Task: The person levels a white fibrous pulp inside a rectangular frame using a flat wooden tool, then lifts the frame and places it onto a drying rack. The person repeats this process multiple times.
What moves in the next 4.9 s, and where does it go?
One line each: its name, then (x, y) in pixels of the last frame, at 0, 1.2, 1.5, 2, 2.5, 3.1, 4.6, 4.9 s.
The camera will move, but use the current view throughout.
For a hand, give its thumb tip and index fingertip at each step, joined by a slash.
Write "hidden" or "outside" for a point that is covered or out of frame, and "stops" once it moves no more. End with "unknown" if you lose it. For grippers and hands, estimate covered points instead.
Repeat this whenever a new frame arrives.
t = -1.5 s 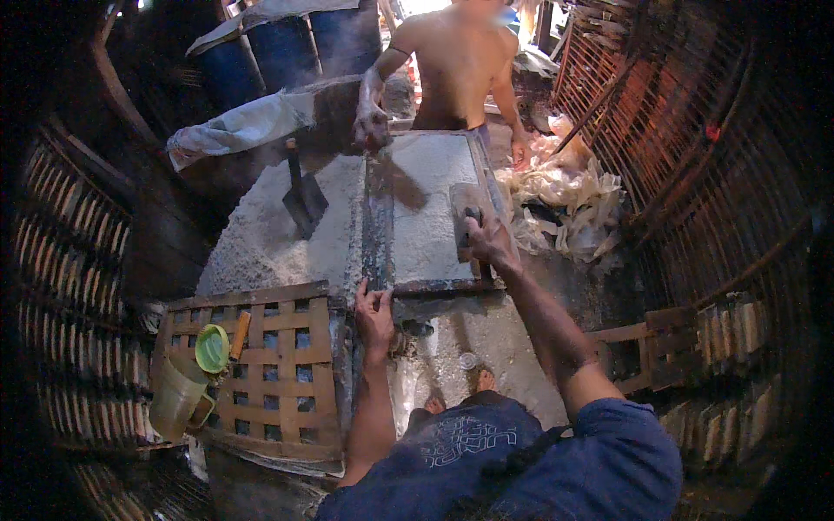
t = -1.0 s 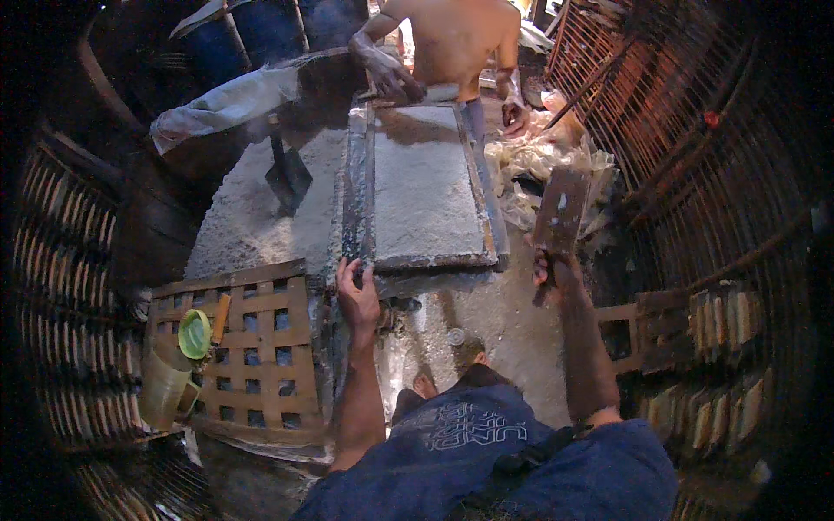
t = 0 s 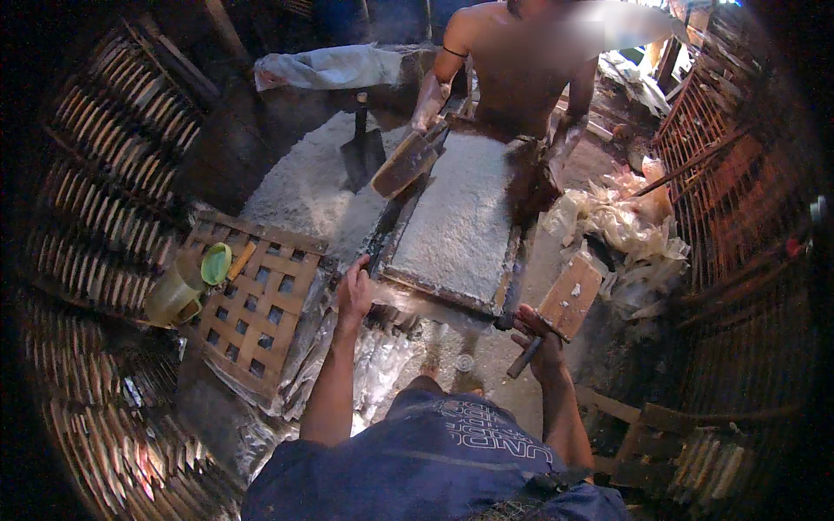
flat wooden trowel: (568, 300) (574, 244) (561, 243) (604, 342) outside outside outside outside
bamboo tray with white pulp slab: (459, 219) (460, 196) (465, 199) (515, 244) (538, 449) outside outside outside
left hand: (359, 269)/(363, 256) (368, 215)/(367, 214) (380, 208)/(386, 226) (405, 256)/(400, 278) (452, 383)/(442, 388) outside outside outside
right hand: (538, 314)/(522, 308) (549, 250)/(538, 254) (546, 254)/(533, 256) (569, 353)/(557, 346) outside outside outside outside

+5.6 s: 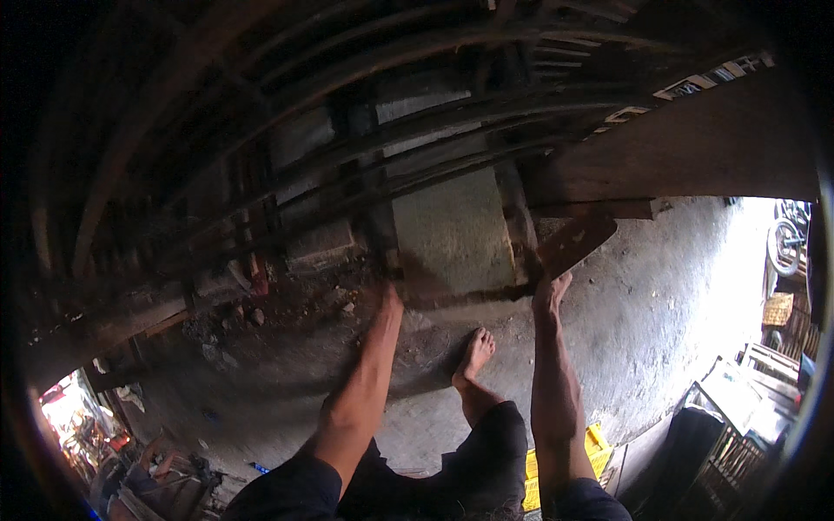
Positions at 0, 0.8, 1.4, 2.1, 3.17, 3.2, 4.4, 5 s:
flat wooden trowel: (573, 245) (570, 191) (574, 195) (578, 450) (204, 391) (190, 388) (143, 451) outside
bamboo tray with white pulp slab: (447, 215) (434, 150) (450, 127) (450, 127) hidden hidden hidden hidden
left hand: (363, 266)/(367, 261) (363, 212)/(368, 212) (383, 193)/(374, 189) (393, 465)/(394, 453) outside outside unknown
right hand: (551, 255)/(540, 259) (544, 198)/(547, 188) (557, 217)/(565, 202) (578, 458)/(580, 459) (204, 396)/(208, 382) (187, 394)/(190, 379) (141, 452)/(142, 447) outside

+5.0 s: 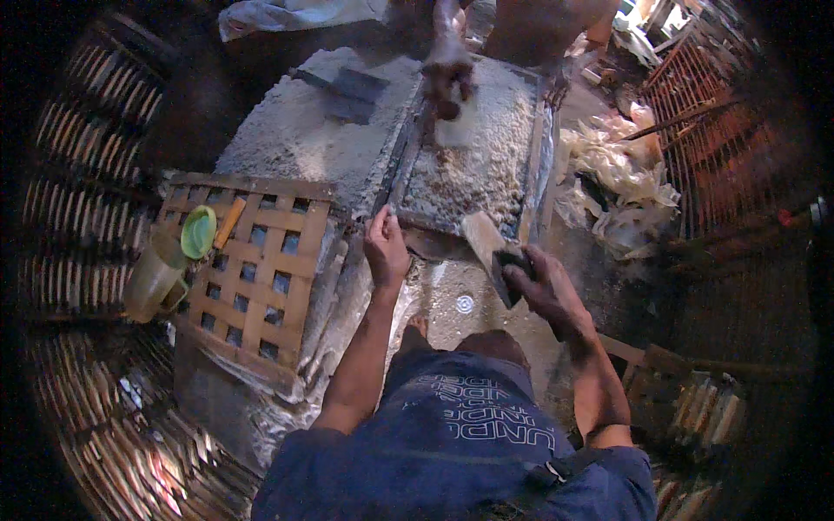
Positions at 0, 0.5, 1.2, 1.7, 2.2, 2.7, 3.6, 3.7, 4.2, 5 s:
flat wooden trowel: (491, 254) (453, 232) (515, 211) (532, 205) (533, 150) (496, 160) (478, 205) (455, 222) (497, 180) (502, 193)
right hand: (520, 260)/(519, 248) (471, 249)/(480, 232) (531, 236)/(535, 221) (547, 204)/(551, 191) (546, 158)/(554, 155) (517, 170)/(518, 163) (487, 217)/(488, 205) (472, 242)/(472, 227) (501, 187)/(506, 183) (498, 205)/(506, 195)

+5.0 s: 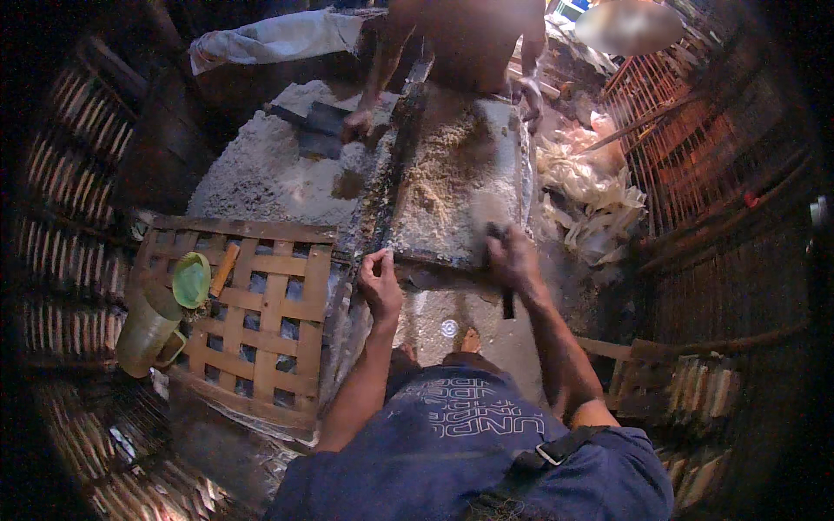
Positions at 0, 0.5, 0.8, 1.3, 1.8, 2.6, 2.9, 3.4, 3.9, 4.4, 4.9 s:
flat wooden trowel: (491, 232) (525, 249) (497, 245) (523, 262) (503, 241) (425, 222) (425, 217) (442, 182) (451, 241) (468, 243) (494, 234)
right hand: (489, 244)/(494, 233) (535, 261)/(537, 248) (508, 273)/(510, 257) (540, 289)/(540, 270) (506, 242)/(513, 225) (418, 231)/(426, 211) (418, 219)/(425, 207) (437, 190)/(444, 176) (474, 244)/(470, 220) (487, 254)/(477, 239) (496, 246)/(503, 226)

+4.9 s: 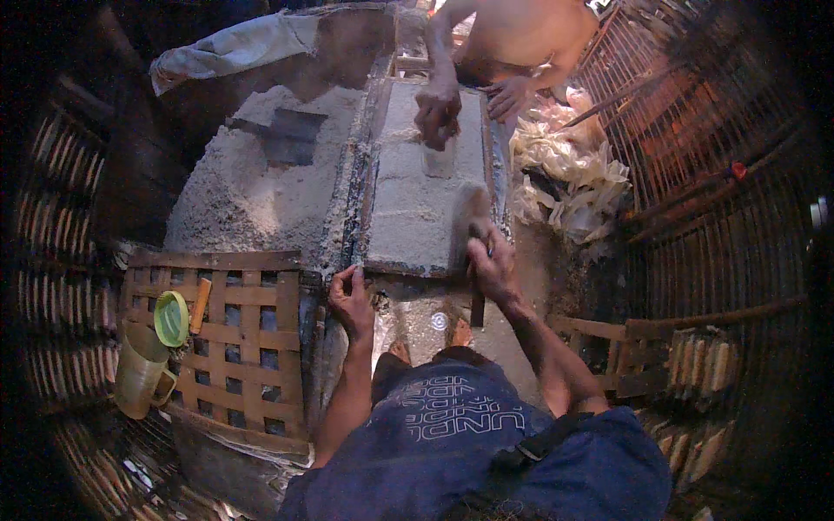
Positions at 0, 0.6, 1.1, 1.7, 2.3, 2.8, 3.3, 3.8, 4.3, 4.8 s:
flat wooden trowel: (470, 231) (467, 176) (453, 208) (597, 223) (584, 271) (605, 279) (590, 276) (577, 270) (579, 260) (573, 224)
left hand: (357, 269)/(355, 266) (358, 266)/(356, 263) (353, 268)/(352, 266) (368, 281)/(362, 269) (723, 459)/(740, 443) (703, 422)/(719, 403) (373, 322)/(363, 308) (347, 264)/(331, 255) (320, 242)/(329, 229) (356, 220)/(335, 221)
right hand: (473, 244)/(479, 220) (472, 183)/(472, 176) (447, 213)/(461, 190) (572, 254)/(562, 250) (568, 299)/(550, 296) (583, 299)/(562, 300) (566, 285)/(530, 287) (550, 277)/(519, 277) (552, 266)/(523, 269) (547, 240)/(535, 243)

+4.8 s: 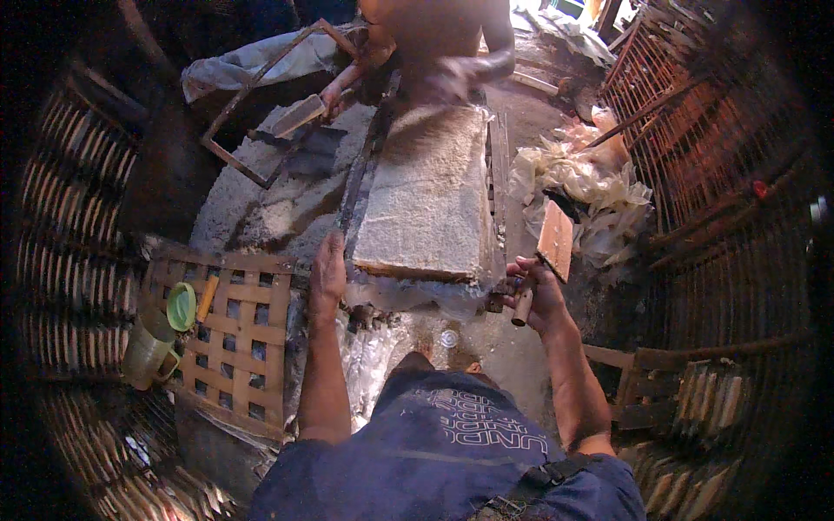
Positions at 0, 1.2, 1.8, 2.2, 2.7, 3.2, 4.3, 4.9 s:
flat wooden trowel: (554, 244) (464, 293) outside outside outside outside outside outside
bamboo tray with white pulp slab: (427, 195) (443, 178) (601, 507) outside outside outside outside outside
left hand: (339, 231)/(328, 231) (351, 163)/(344, 182) (611, 475)/(599, 464) outside outside outside outside outside
right hand: (524, 259)/(514, 261) (435, 279)/(433, 272) outside outside outside outside outside outside

